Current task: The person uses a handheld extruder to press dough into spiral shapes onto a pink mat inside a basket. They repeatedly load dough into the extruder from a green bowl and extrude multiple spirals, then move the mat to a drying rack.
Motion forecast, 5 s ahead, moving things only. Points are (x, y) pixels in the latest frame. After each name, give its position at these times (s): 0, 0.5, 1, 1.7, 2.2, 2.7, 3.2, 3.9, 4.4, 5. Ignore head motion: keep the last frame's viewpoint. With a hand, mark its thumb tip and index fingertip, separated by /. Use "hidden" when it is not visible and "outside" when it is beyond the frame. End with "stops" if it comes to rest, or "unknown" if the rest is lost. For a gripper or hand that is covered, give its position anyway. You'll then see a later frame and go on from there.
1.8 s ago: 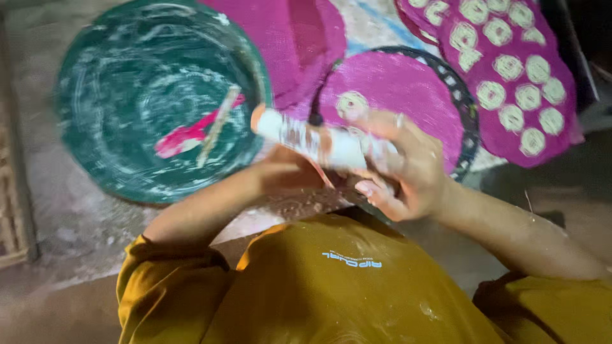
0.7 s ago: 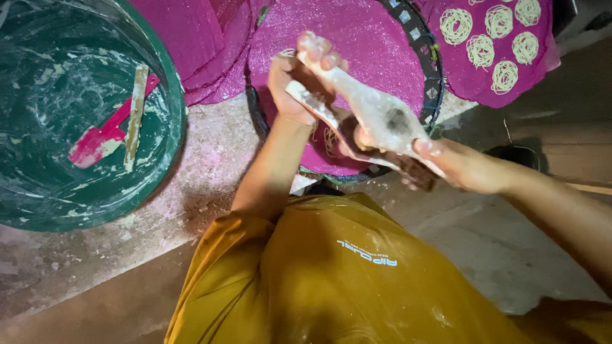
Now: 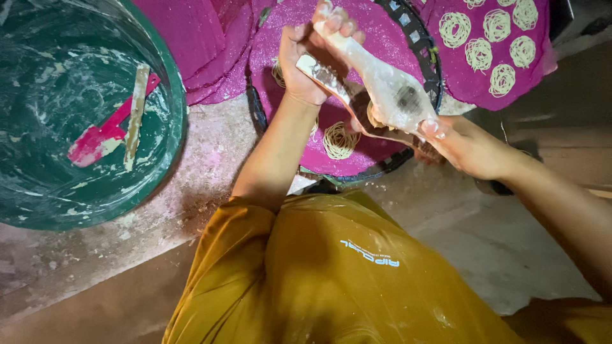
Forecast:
dough-covered hand-press extruder: (390, 103) (392, 93) (384, 112) (363, 58) (370, 49) (382, 37) (417, 121) (406, 105) (421, 94) (440, 81)
left hand: (303, 27)/(321, 18) (330, 105)/(331, 82) (274, 48)/(337, 16) outside outside (328, 70)/(321, 54) (341, 29)/(375, 40) (334, 11)/(353, 38) (371, 23)/(409, 51) (369, 51)/(366, 19)
right hand: (429, 124)/(418, 147) (427, 118)/(408, 130) (428, 126)/(400, 155) (399, 75)/(401, 104) (404, 66)/(403, 90) (407, 65)/(398, 77) (458, 136)/(436, 165) (434, 128)/(424, 148) (448, 122)/(436, 131) (465, 114)/(449, 132)

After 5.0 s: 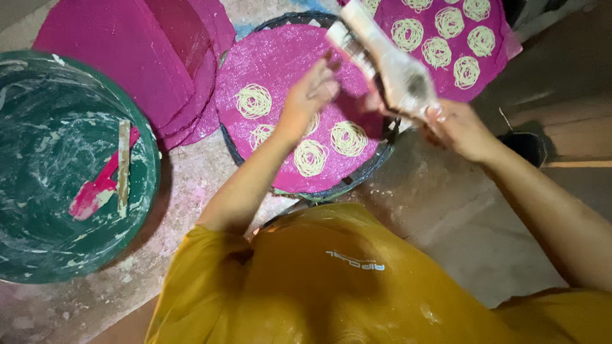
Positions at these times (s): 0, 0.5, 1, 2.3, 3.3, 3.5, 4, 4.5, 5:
dough-covered hand-press extruder: (400, 81) (368, 75) (371, 73) (253, 200) (29, 219) (33, 228) (52, 210) (24, 218) (27, 180)
flat wooden scraper stick: (123, 168) (123, 168) (123, 168) (123, 168) (123, 168) (138, 152) (175, 142) (166, 155) outside
left hand: (317, 69)/(313, 40) (285, 9)/(310, 27) (290, 16)/(311, 31) (280, 208)/(289, 198) (68, 246)/(62, 229) (71, 245)/(65, 230) (86, 227)/(69, 217) (52, 225)/(34, 216) (47, 169)/outside
right hand: (428, 109)/(421, 128) (400, 86)/(400, 107) (402, 83)/(408, 106) (321, 184)/(310, 119) (88, 130)/(69, 122) (141, 133)/(125, 129) (199, 122)/(194, 120) (180, 145)/(195, 136) (104, 165)/(34, 168)

